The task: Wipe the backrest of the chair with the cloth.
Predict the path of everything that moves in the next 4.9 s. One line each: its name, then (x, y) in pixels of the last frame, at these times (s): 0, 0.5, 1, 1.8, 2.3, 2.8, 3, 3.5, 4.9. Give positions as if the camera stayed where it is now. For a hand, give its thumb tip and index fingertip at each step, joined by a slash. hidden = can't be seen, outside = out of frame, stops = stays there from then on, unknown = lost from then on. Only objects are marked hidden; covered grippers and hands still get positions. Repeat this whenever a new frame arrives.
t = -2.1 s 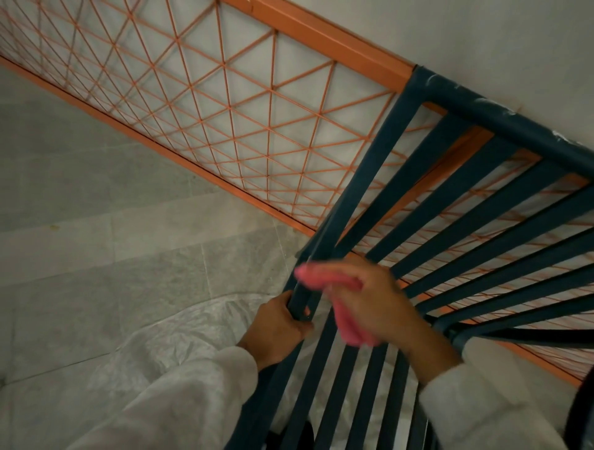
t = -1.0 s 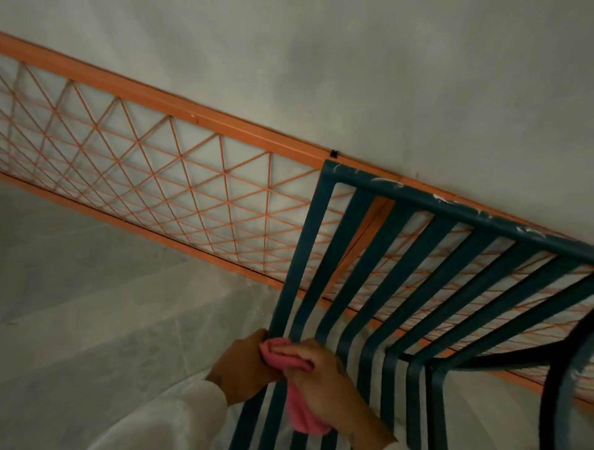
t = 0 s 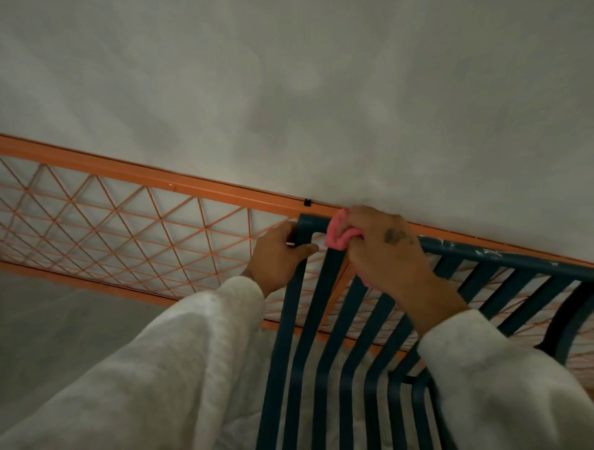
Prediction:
pink cloth: (340, 231) (329, 232) (330, 230) (410, 243) (451, 236) (432, 247) (475, 254) (494, 260) outside
left hand: (316, 243)/(314, 226) (315, 243)/(313, 228) (316, 242)/(314, 229) (324, 247)/(337, 210) (323, 253)/(336, 207) (312, 255)/(331, 209) (345, 251)/(347, 212) (391, 263)/(407, 214) (513, 284)/(518, 235)
right hand: (352, 236)/(332, 242) (341, 242)/(323, 242) (342, 244)/(336, 243) (392, 216)/(385, 223) (425, 231)/(420, 239) (451, 261)/(429, 228) (487, 264)/(465, 236) (521, 297)/(496, 256) outside

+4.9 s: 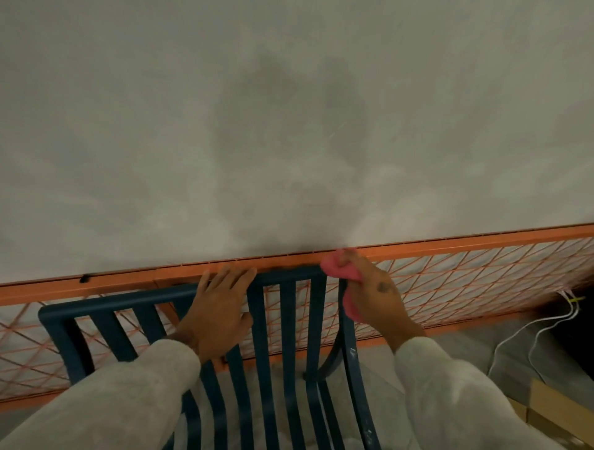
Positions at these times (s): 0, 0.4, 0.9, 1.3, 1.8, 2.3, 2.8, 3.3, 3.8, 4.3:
pink cloth: (343, 276) (321, 269) (356, 278) (346, 276) (357, 344) (358, 374) (357, 358) (396, 431) outside (362, 424)
left hand: (255, 305)/(255, 260) (253, 307)/(255, 259) (259, 307)/(255, 260) (332, 305)/(331, 253) (338, 310)/(339, 254) (332, 308)/(338, 255) (332, 311)/(337, 255) (335, 418)/(345, 385) outside/(355, 427) outside
right hand: (348, 273)/(332, 263) (328, 275)/(315, 255) (356, 276)/(348, 256) (345, 262)/(339, 249) (357, 321)/(349, 326) (357, 356)/(352, 357) (351, 340)/(350, 340) (389, 403)/(383, 406) outside (372, 432)/(355, 406)

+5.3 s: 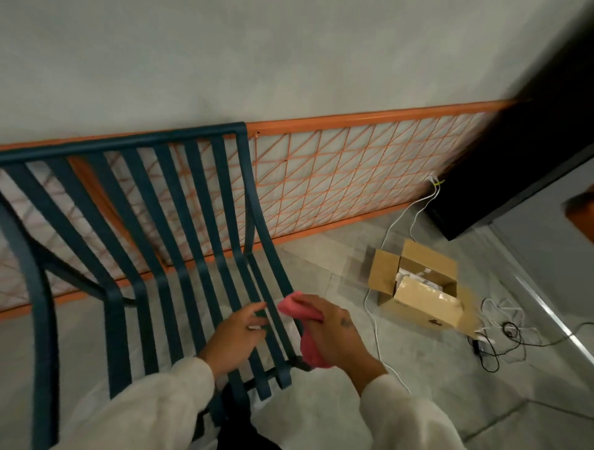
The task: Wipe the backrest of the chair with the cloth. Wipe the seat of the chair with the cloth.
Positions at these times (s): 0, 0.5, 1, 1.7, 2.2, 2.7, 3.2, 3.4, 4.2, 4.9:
pink cloth: (303, 320) (360, 366) (393, 331) (363, 311) (310, 280) (315, 343) (314, 348) (312, 333) (305, 312) (310, 322)
left hand: (266, 331)/(270, 304) (291, 389)/(288, 351) (310, 375)/(297, 352) (319, 368)/(303, 354) (337, 373)/(307, 368) (322, 359)/(301, 353) (320, 359)/(307, 353) (319, 360)/(303, 353) (320, 359)/(301, 355) (314, 330)/(306, 330)
right hand: (308, 309)/(296, 296) (355, 346)/(344, 325) (382, 315)/(381, 306) (344, 302)/(336, 303) (304, 278)/(295, 284) (328, 335)/(312, 352) (329, 351)/(316, 364) (318, 328)/(308, 344) (314, 309)/(301, 320) (319, 321)/(303, 330)

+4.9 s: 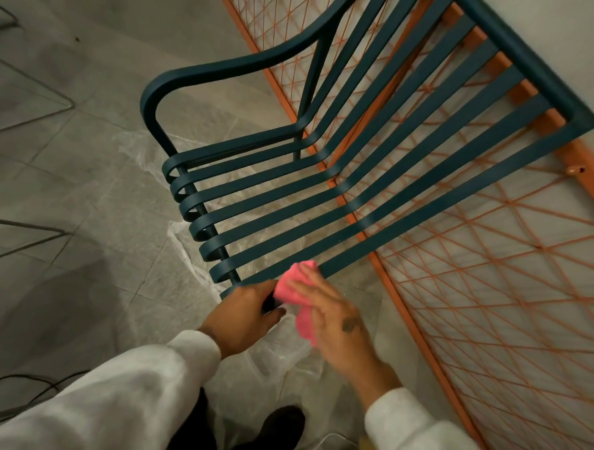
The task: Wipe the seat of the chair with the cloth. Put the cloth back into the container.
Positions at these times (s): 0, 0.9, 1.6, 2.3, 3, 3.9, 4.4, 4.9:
pink cloth: (297, 292) (372, 254) (354, 265) (350, 275) (578, 436) hidden outside (302, 382)
left hand: (287, 308)/(285, 296) (335, 283)/(332, 255) (341, 277)/(334, 256) (340, 280)/(334, 261) outside unknown
right hand: (299, 306)/(285, 283) (384, 265)/(366, 245) (355, 282)/(348, 254) (355, 280)/(348, 255) (589, 392)/(516, 327) unknown

